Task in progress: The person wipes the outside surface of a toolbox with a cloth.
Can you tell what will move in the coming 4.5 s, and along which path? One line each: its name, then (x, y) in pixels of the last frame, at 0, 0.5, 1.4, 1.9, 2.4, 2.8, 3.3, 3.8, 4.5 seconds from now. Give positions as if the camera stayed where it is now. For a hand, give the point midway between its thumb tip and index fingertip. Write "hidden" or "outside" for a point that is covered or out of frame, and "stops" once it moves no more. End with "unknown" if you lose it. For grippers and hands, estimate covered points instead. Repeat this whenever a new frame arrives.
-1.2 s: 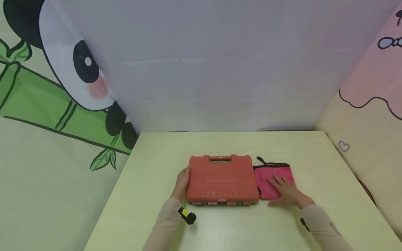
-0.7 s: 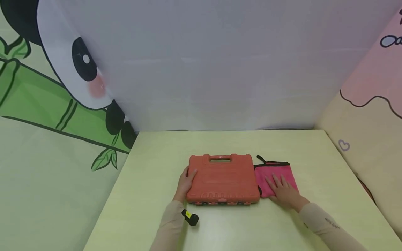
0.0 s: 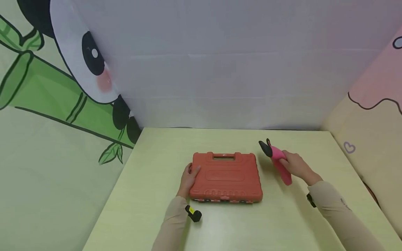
pink cloth with black trim: (277, 161) (249, 170) (252, 170) (234, 176) (215, 183) (214, 183) (212, 184) (225, 178) (254, 184)
right hand: (272, 158) (236, 177) (239, 164) (219, 169) (199, 175) unknown

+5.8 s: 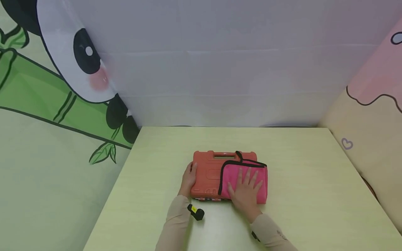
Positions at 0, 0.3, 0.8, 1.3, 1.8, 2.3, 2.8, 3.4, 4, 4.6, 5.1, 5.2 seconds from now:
pink cloth with black trim: (244, 181) (231, 181) (211, 183) (218, 182) (241, 178) (248, 178) (237, 175) (228, 173) (218, 171) (238, 167) (247, 167) (247, 167)
right hand: (228, 175) (217, 175) (197, 176) (203, 177) (226, 174) (233, 172) (222, 168) unknown

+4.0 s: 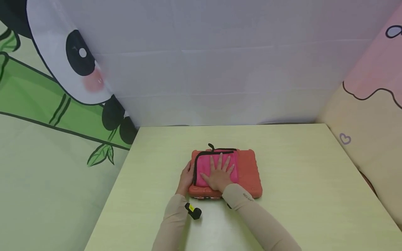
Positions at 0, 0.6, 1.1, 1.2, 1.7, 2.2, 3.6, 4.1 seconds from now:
pink cloth with black trim: (216, 168) (237, 164) (245, 162) (245, 162) (227, 164) (209, 164) (230, 159) (244, 154)
right hand: (201, 164) (221, 160) (232, 157) (230, 157) (211, 159) (191, 160) (213, 155) (229, 149)

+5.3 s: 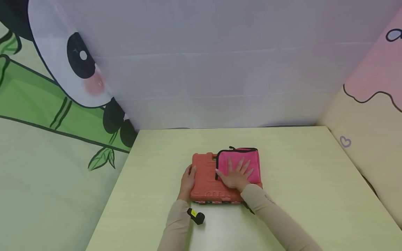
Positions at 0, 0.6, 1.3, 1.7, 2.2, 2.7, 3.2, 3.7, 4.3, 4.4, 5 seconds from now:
pink cloth with black trim: (238, 166) (218, 173) (225, 172) (241, 172) (247, 175) (230, 181) (211, 188) (205, 191) (223, 189) (227, 189) (251, 179)
right hand: (218, 163) (195, 173) (209, 168) (224, 168) (230, 172) (213, 177) (193, 183) (189, 185) unknown

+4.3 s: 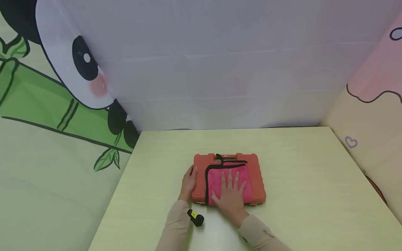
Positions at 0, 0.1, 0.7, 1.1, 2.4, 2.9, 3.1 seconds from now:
pink cloth with black trim: (229, 184) (232, 183) (255, 173) (255, 170) (250, 160) (252, 167) hidden

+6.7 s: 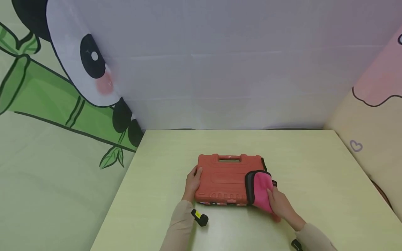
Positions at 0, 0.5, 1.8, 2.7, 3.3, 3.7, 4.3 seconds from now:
pink cloth with black trim: (261, 190) (263, 171) (245, 159) (209, 161) (245, 159) (264, 158) (253, 156)
right hand: (263, 192) (265, 174) (236, 150) (199, 152) (234, 151) (253, 150) (242, 148)

